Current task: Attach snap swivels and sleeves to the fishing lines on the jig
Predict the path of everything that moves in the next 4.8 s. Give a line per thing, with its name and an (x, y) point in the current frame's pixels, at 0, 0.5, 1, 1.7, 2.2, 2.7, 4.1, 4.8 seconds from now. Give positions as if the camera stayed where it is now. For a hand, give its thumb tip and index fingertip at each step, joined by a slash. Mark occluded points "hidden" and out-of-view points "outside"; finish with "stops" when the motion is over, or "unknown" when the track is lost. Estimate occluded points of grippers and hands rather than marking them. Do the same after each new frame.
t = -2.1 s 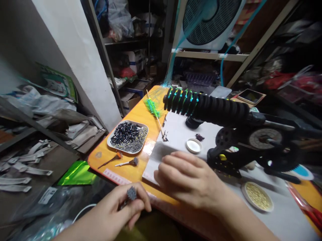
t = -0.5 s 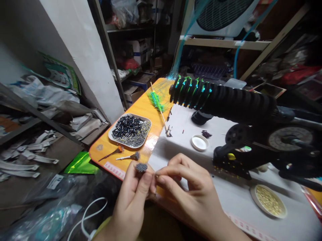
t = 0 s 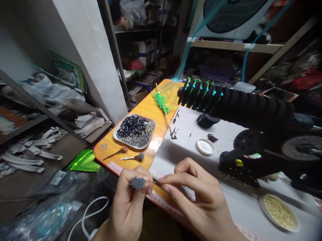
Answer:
grey stopper bead bundle: (137, 183) (144, 179) (85, 164) (125, 169) (143, 177) (121, 178) hidden (159, 178)
orange stopper bead bundle: (123, 149) (123, 149) (123, 149) (146, 169) (156, 174) (133, 175) hidden (125, 153)
left hand: (142, 179)/(148, 188) (148, 178)/(151, 190) (109, 154)/(119, 153) (141, 168)/(139, 170) (162, 179)/(161, 179) (144, 177)/(143, 185) unknown
right hand: (169, 182)/(160, 184) (167, 186)/(161, 186) (171, 187)/(165, 191) (165, 185)/(159, 186) (170, 183)/(164, 185) (167, 180)/(159, 181) (170, 182)/(166, 183) (171, 177)/(163, 175)

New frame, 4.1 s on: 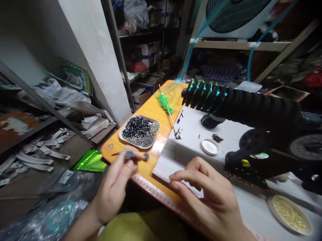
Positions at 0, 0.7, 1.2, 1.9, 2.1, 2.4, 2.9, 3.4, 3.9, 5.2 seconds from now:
grey stopper bead bundle: hidden (164, 176) (150, 170) (147, 168) (153, 171) (114, 158) (158, 169) (163, 178) (156, 170) (161, 176)
right hand: (175, 180)/(171, 181) (176, 175)/(169, 173) (176, 180)/(169, 181) (173, 182)/(165, 179) (170, 187)/(164, 182) (176, 180)/(171, 184) (176, 177)/(172, 180) (175, 179)/(169, 180) (177, 177)/(173, 181) (177, 181)/(168, 176)

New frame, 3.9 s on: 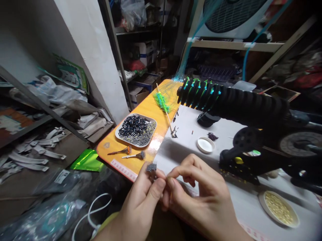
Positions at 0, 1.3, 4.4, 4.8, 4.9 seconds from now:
grey stopper bead bundle: (151, 168) (156, 173) (123, 124) (116, 122) (113, 127)
left hand: (161, 176)/(165, 182) (164, 176)/(162, 183) (123, 126)/(130, 129) (130, 127)/(132, 128) (136, 135)/(138, 135)
right hand: (172, 175)/(168, 178) (172, 178)/(163, 174) unknown

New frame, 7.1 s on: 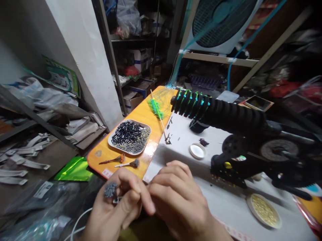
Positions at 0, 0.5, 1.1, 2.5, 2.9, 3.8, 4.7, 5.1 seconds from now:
grey stopper bead bundle: (110, 191) (111, 193) hidden (130, 209) (150, 220) (124, 180) (123, 183) (123, 182)
small black sleeve: hidden hidden (149, 210) hidden hidden (146, 190) (151, 193) (153, 193)
left hand: (136, 185)/(137, 195) (136, 192)/(132, 205) unknown
right hand: (154, 195)/(146, 195) (163, 203)/(151, 199) (173, 161)/(170, 165) (162, 216)/(160, 209) (173, 214)/(168, 211) (165, 196)/(159, 198) (166, 199)/(162, 204) (162, 199)/(154, 191)

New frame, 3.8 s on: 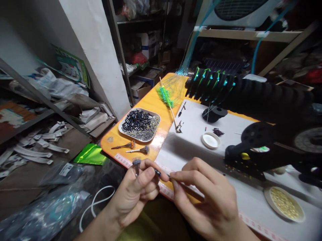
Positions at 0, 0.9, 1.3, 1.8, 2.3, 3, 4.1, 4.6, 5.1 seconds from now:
grey stopper bead bundle: (136, 163) (136, 165) (135, 165) (132, 173) (140, 172) (137, 192) (162, 162) (167, 169) (165, 170)
small black sleeve: (157, 173) (163, 176) (165, 176) (168, 178) (179, 157) (193, 130) (201, 133) stops
left hand: (157, 167)/(161, 173) (164, 174)/(164, 173) (165, 177)/(159, 175) (164, 176)/(163, 177) (159, 176)/(158, 184) (153, 179)/(160, 169) (171, 167)/(174, 176) (171, 174)/(176, 177) (167, 170)/(165, 183)
right hand: (177, 180)/(172, 181) (179, 183)/(175, 187) (174, 182)/(166, 174) (174, 183)/(168, 178) (179, 190)/(165, 184) (194, 146)/(182, 138) (181, 162)/(176, 166) (177, 170)/(175, 175) (174, 170)/(169, 172)

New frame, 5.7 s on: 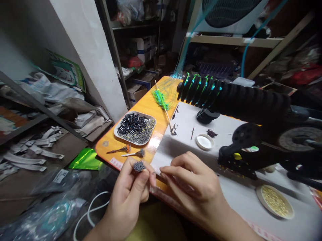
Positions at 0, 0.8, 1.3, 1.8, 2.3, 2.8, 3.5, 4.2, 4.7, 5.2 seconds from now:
grey stopper bead bundle: (139, 167) (146, 169) (86, 170) (121, 180) (110, 176) (147, 162) (125, 166) (120, 147) (148, 161) (143, 162)
orange stopper bead bundle: (127, 149) (127, 149) (127, 149) (127, 149) (127, 149) (127, 149) (127, 149) (125, 147) (160, 161) (153, 159)
left hand: (146, 167)/(148, 178) (152, 172)/(154, 180) (117, 170)/(122, 181) (142, 200)/(146, 203) (131, 184)/(131, 189) (166, 178)/(167, 161) (130, 171)/(132, 174) (118, 146)/(119, 149) (167, 165)/(162, 170) (159, 164)/(160, 170)
right hand: (164, 178)/(160, 172) (166, 178)/(160, 176) (176, 174)/(174, 176) (169, 173)/(162, 173) (201, 123)/(198, 114) (165, 195)/(162, 202) (164, 179)/(156, 176) (169, 169)/(163, 168) (172, 165)/(166, 163) (171, 170)/(168, 171)

